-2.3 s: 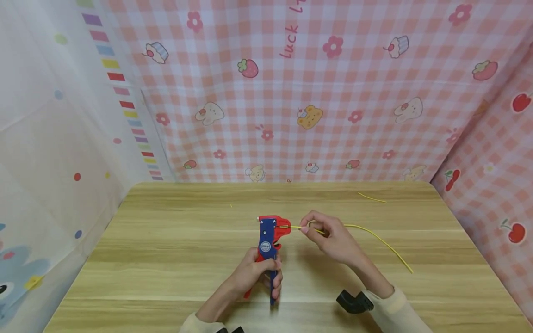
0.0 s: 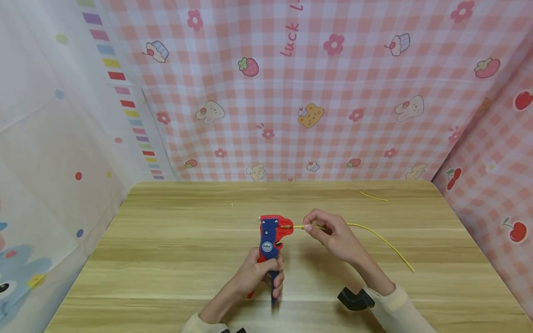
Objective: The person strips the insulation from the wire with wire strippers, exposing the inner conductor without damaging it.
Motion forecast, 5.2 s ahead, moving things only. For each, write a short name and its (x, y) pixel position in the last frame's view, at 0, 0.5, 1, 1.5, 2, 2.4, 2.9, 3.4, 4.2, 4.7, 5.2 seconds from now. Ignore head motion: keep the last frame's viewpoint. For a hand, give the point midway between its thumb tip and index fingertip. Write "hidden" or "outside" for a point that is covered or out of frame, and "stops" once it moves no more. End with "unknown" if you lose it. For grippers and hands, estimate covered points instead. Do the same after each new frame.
red and blue wire stripper: (267, 248) (268, 248) (267, 248) (262, 243) (263, 245) (257, 243) (253, 242) stops
short yellow wire: (302, 227) (302, 227) (302, 226) (300, 227) (304, 224) (312, 220) (313, 220) (324, 220) (342, 219) (348, 216) (353, 216)
left hand: (281, 260) (281, 259) (281, 260) (274, 257) (278, 256) (273, 253) (268, 250) stops
right hand: (302, 225) (302, 227) (301, 227) (298, 229) (301, 225) (304, 221) (308, 220) (318, 219) (334, 216) (345, 214) (347, 213)

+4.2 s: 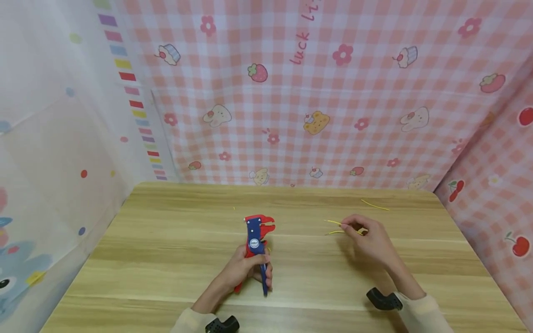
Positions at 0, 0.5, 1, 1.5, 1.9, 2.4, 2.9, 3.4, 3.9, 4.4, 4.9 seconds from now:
short yellow wire: (345, 226) (351, 223) (355, 224) stops
right hand: (337, 223) (347, 221) (350, 220) (350, 221) (353, 217) (357, 208) (366, 203) (367, 204) (366, 206) (362, 207) (362, 209)

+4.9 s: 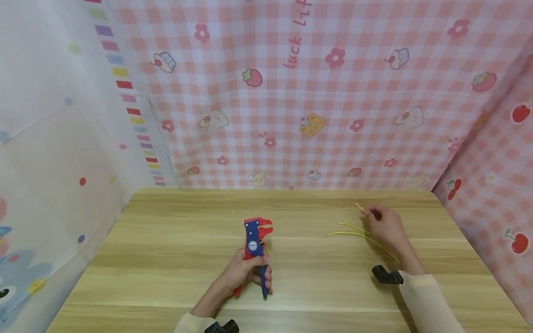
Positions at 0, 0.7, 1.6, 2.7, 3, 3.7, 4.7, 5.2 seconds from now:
red and blue wire stripper: (252, 247) (253, 248) (255, 248) (259, 250) (260, 250) (264, 253) (267, 257) (269, 258)
short yellow wire: (366, 213) (353, 215) (339, 217) (326, 222) (324, 224) (317, 228) (306, 235) (304, 237)
left hand: (268, 255) (268, 256) (269, 256) (273, 258) (275, 259) (278, 260) (282, 266) (283, 268)
right hand: (360, 210) (346, 212) (333, 215) (322, 221) (320, 223) (313, 228) (303, 235) (302, 236)

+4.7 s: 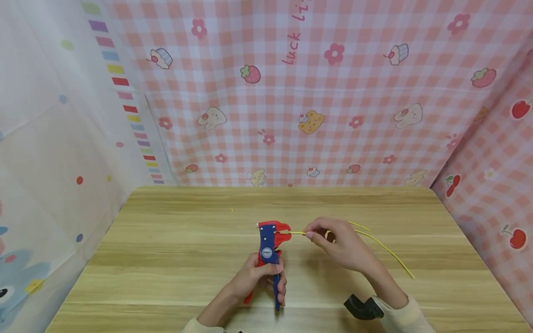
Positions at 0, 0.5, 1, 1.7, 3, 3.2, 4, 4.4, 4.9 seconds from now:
red and blue wire stripper: (266, 254) (268, 256) (267, 257) (267, 257) (264, 252) (263, 252) (261, 250) (259, 248) (257, 246)
left hand: (281, 263) (282, 266) (282, 267) (282, 269) (277, 263) (277, 263) (273, 263) (272, 260) (274, 253)

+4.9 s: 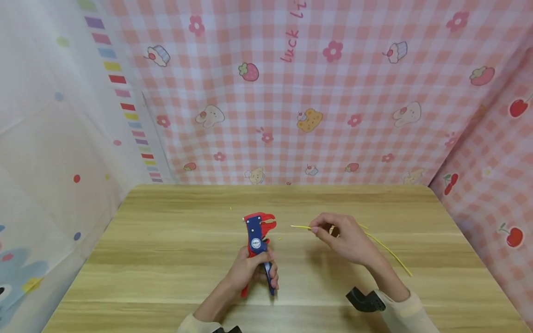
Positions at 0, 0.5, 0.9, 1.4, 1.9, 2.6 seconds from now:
red and blue wire stripper: (256, 244) (251, 240) (248, 238) (244, 237) (237, 238) (226, 243)
short yellow wire: (311, 228) (321, 221) (327, 216) (336, 214) (342, 212) (350, 211)
left hand: (272, 252) (268, 246) (265, 243) (262, 241) (252, 242) (242, 246)
right hand: (308, 228) (317, 221) (323, 216) (330, 211) (335, 209) (345, 209)

